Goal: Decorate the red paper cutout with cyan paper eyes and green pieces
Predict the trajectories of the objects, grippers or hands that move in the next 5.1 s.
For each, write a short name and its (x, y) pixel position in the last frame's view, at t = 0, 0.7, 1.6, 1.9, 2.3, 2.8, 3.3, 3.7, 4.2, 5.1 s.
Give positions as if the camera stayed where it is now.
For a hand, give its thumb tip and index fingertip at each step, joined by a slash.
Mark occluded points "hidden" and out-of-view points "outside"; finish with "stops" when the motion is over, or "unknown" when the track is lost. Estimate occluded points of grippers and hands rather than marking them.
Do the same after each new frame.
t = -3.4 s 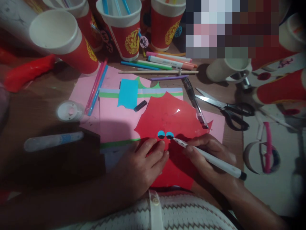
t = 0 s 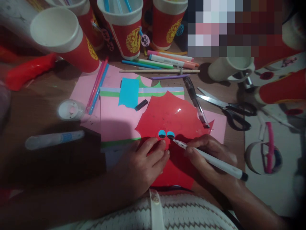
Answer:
white marker pen: (210, 159) (236, 147) (219, 158) (213, 158) (207, 155) (206, 155) (204, 156) (228, 145) (210, 145) (193, 137)
large red paper sheet: (171, 130) (171, 130) (171, 137) stops
red cutout with cyan eyes: (166, 135) (166, 135) (160, 136) (161, 137) (161, 137) (161, 137) (161, 137) (161, 137) (161, 137) (161, 141)
left hand: (162, 168)/(168, 153) (163, 167)/(167, 152) (165, 172)/(165, 148) (165, 172)/(166, 148) (166, 171)/(166, 148) (165, 169)/(165, 147) (164, 170)/(164, 148) (164, 170)/(165, 149) (162, 165)/(163, 155) (160, 151)/(162, 134)
right hand: (188, 147)/(190, 150) (213, 138)/(222, 130) (192, 147)/(196, 150) (187, 147)/(190, 150) (184, 147)/(187, 147) (182, 147)/(187, 148) (181, 149)/(184, 149) (204, 133)/(204, 127) (191, 138)/(190, 129) (192, 142)/(185, 125)

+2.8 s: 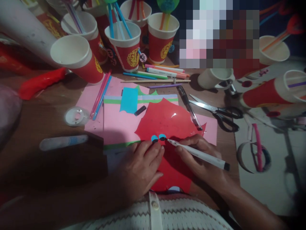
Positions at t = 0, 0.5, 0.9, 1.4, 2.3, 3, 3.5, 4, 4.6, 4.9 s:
white marker pen: (199, 154) (198, 154) (216, 143) (202, 144) (188, 138) (197, 137) (216, 128) (225, 119) (238, 103) (239, 104)
red cutout with cyan eyes: (158, 139) (158, 139) (158, 139) (158, 139) (159, 143) (159, 144) (165, 146) stops
left hand: (163, 170)/(163, 149) (163, 171)/(162, 150) (163, 170)/(163, 150) (160, 165)/(162, 156) (158, 153)/(160, 136) (172, 187)/(172, 163) (168, 182)/(172, 166) (167, 182)/(171, 167) (167, 184)/(171, 168) (167, 180)/(171, 165)
right hand: (178, 148)/(182, 148) (177, 149)/(180, 149) (196, 133)/(196, 128) (186, 139)/(184, 131) (187, 144)/(180, 127) (197, 142)/(193, 128) (217, 129)/(208, 121) (219, 121)/(218, 111) (230, 120)/(222, 111) (229, 120)/(223, 111)

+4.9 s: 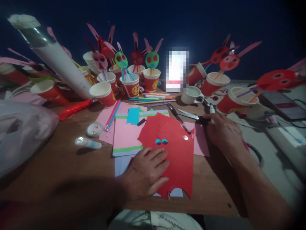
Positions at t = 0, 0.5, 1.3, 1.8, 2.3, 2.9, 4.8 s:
white marker pen: (212, 110) (214, 111) (205, 115) (199, 118) (198, 119) (197, 120) (201, 153)
left hand: (168, 177)/(170, 163) (166, 174)/(168, 162) (165, 173)/(167, 164) (164, 171)/(167, 163) (164, 173)/(166, 164) (162, 170)/(166, 163) (144, 124)/(144, 123)
right hand: (210, 122)/(205, 117) (214, 125)/(206, 119) (205, 126)/(198, 124) (198, 128)/(193, 127) (198, 130)/(193, 128) (198, 130)/(192, 128) (198, 156)/(184, 140)

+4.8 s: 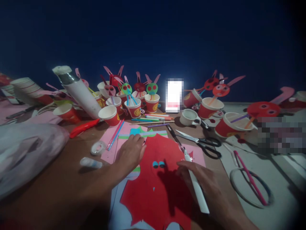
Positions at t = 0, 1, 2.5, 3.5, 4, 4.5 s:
white marker pen: (196, 183) hidden (187, 152) (188, 150) (186, 153) (183, 160)
black marker cap: hidden hidden (125, 154) (126, 165) stops
left hand: (144, 146)/(144, 144) (147, 165)/(152, 165) (132, 151)/(135, 151) (127, 141)/(131, 137) (124, 140)/(129, 134) (127, 138)/(131, 131)

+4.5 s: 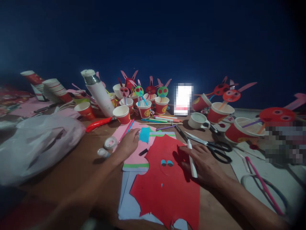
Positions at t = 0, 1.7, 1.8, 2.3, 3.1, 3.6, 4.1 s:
large red paper sheet: (167, 177) (167, 177) (167, 177) (166, 175) (163, 167) stops
red cutout with cyan eyes: (167, 165) (167, 165) (167, 165) (167, 162) (168, 154) stops
pink paper stack with green edges: (137, 154) (138, 150) (138, 150) (139, 147) stops
pale blue paper sheets: (128, 203) (128, 203) (128, 203) (130, 201) (137, 198) (143, 202) (143, 202)
left hand: (137, 135)/(141, 129) (139, 127)/(142, 127) (137, 125)/(140, 124) (138, 125)/(138, 122) (139, 127)/(138, 123) (134, 123)/(133, 119) (128, 123)/(127, 118)

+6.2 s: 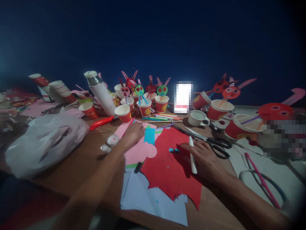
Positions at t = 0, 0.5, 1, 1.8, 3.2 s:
white marker pen: (192, 155) (189, 159) (189, 159) (188, 156) (187, 137)
green paper piece: hidden (151, 127) (151, 121) (150, 118) (163, 143)
left hand: (146, 129)/(144, 127) (148, 124)/(146, 122) (145, 118)/(143, 118) (142, 126)/(140, 125) (152, 139)/(151, 134)
right hand: (192, 154)/(181, 146) (180, 166)/(177, 151) (181, 166)/(177, 151) (179, 162)/(177, 148) (176, 146)/(178, 157)

